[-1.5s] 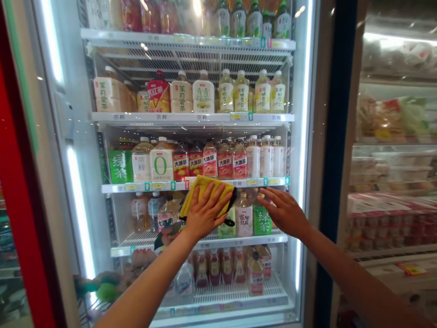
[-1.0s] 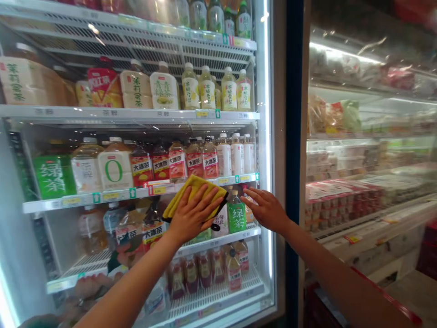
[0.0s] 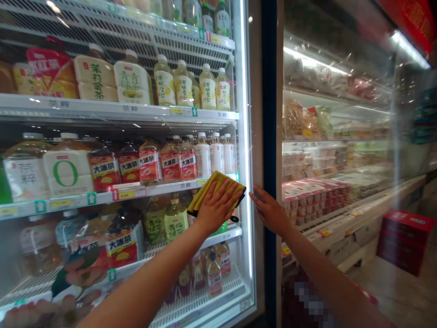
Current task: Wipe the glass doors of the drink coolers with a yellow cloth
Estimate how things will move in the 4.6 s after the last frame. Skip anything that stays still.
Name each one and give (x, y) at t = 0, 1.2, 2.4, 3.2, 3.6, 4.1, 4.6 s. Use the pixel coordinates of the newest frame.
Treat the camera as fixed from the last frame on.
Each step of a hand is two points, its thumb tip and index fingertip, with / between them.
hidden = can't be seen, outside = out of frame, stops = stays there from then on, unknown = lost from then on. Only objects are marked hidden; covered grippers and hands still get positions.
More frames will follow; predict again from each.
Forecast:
yellow cloth with black trim: (217, 196) (242, 175) (200, 150) (157, 185) (86, 175) (32, 174) outside
left hand: (236, 206)/(244, 189) (258, 186)/(268, 169) (221, 157)/(223, 135) (185, 186)/(181, 162) (131, 173)/(113, 148) (95, 171)/(70, 143) (55, 189)/(26, 159)
right hand: (261, 206)/(248, 192) (274, 191)/(266, 172) (252, 174)/(243, 160) (224, 181)/(212, 166) (208, 184)/(194, 169) (199, 191)/(189, 175) (157, 203)/(140, 185)

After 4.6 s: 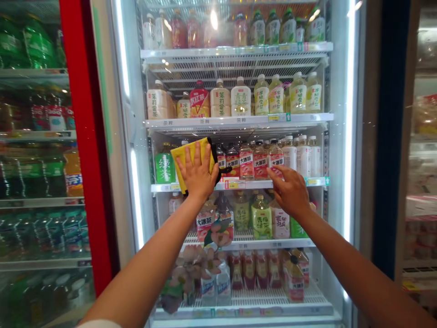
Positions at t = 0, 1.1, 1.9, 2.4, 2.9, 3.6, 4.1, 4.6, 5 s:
yellow cloth with black trim: (193, 163) (153, 184) (120, 197) (113, 197) (108, 184) (116, 158) (134, 165) (151, 167) (196, 163)
left hand: (219, 167)/(211, 146) (174, 187)/(170, 166) (146, 203)/(133, 180) (138, 199)/(127, 178) (131, 184)/(122, 164) (138, 161)/(130, 141) (156, 168)/(150, 148) (175, 174)/(173, 153) (213, 178)/(217, 157)
right hand: (275, 186)/(265, 170) (200, 188)/(186, 174) (172, 185)/(164, 172) (172, 186)/(164, 173) (174, 186)/(163, 174) (182, 180)/(172, 172) (213, 185)/(197, 170) (234, 181)/(220, 164) (247, 180)/(237, 164)

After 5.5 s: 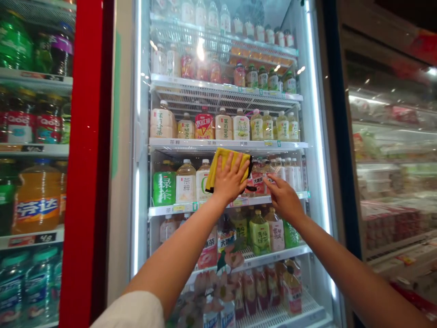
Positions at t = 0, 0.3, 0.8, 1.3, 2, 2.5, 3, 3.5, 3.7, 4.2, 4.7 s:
yellow cloth with black trim: (229, 170) (215, 167) (237, 167) (259, 157) (294, 164) (310, 164) (324, 157) (326, 149) (313, 144) (299, 142) (276, 145)
left hand: (247, 180)/(249, 161) (234, 173)/(233, 154) (253, 172)/(253, 153) (273, 164)/(274, 147) (307, 171)/(311, 157) (324, 174)/(331, 163) (338, 168)/(345, 157) (340, 157)/(342, 146) (328, 148)/(329, 134) (313, 146)/(312, 132) (290, 149)/(287, 135)
right hand: (274, 193)/(262, 179) (277, 190)/(266, 177) (292, 185)/(279, 175) (304, 181)/(291, 174) (330, 180)/(317, 171) (343, 180)/(330, 170) (356, 172)/(344, 163) (363, 167)/(350, 157) (357, 164)/(346, 154) (338, 161)/(326, 152) (321, 167)/(310, 157)

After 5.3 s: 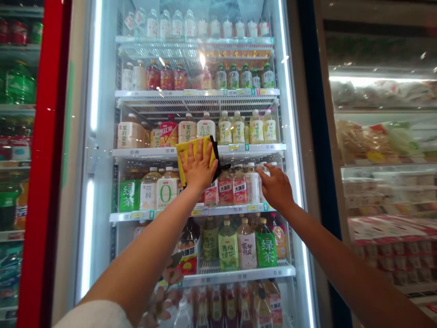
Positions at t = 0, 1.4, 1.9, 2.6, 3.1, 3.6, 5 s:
yellow cloth with black trim: (197, 159) (163, 165) (129, 171) (92, 194) (64, 186) (63, 179) (75, 165)
left hand: (217, 160)/(212, 143) (179, 169)/(178, 151) (147, 176)/(148, 158) (111, 197)/(113, 178) (92, 192)/(84, 170) (90, 181)/(86, 161) (104, 167)/(95, 151)
right hand: (266, 180)/(256, 168) (209, 189)/(199, 180) (174, 191)/(165, 178) (159, 199)/(162, 186) (169, 204)/(163, 183) (177, 202)/(163, 182) (173, 189)/(149, 169)

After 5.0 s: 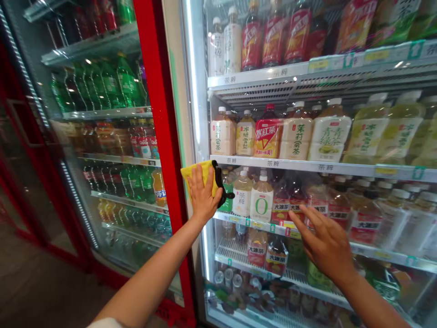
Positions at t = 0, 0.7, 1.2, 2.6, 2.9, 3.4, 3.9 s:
yellow cloth with black trim: (201, 183) (257, 185) (290, 188) (364, 196) (378, 175) (406, 179) outside
left hand: (222, 184)/(211, 165) (272, 200)/(278, 180) (305, 212)/(324, 197) (382, 218)/(436, 213) (402, 204)/outside (429, 207)/outside outside
right hand: (307, 230)/(292, 215) (334, 220)/(309, 199) (374, 236)/(337, 212) outside/(423, 225) outside outside outside

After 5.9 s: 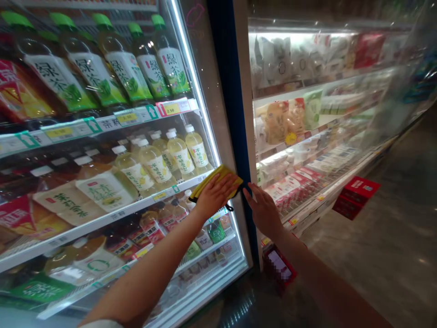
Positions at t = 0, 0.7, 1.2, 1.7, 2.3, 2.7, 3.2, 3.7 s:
yellow cloth with black trim: (217, 187) (216, 189) (203, 196) (169, 206) (111, 224) (124, 225) (70, 242) (36, 259)
left hand: (229, 198)/(239, 185) (228, 196)/(240, 183) (216, 203)/(226, 190) (186, 214)/(192, 198) (146, 226)/(138, 208) (148, 234)/(151, 215) (111, 242)/(98, 222) (87, 255)/(68, 238)
right hand: (254, 203)/(242, 191) (254, 188)/(240, 174) (240, 186)/(225, 173) (214, 196)/(197, 186) (194, 209)/(177, 201) (193, 215)/(175, 204) (159, 232)/(139, 223) (132, 244)/(112, 229)

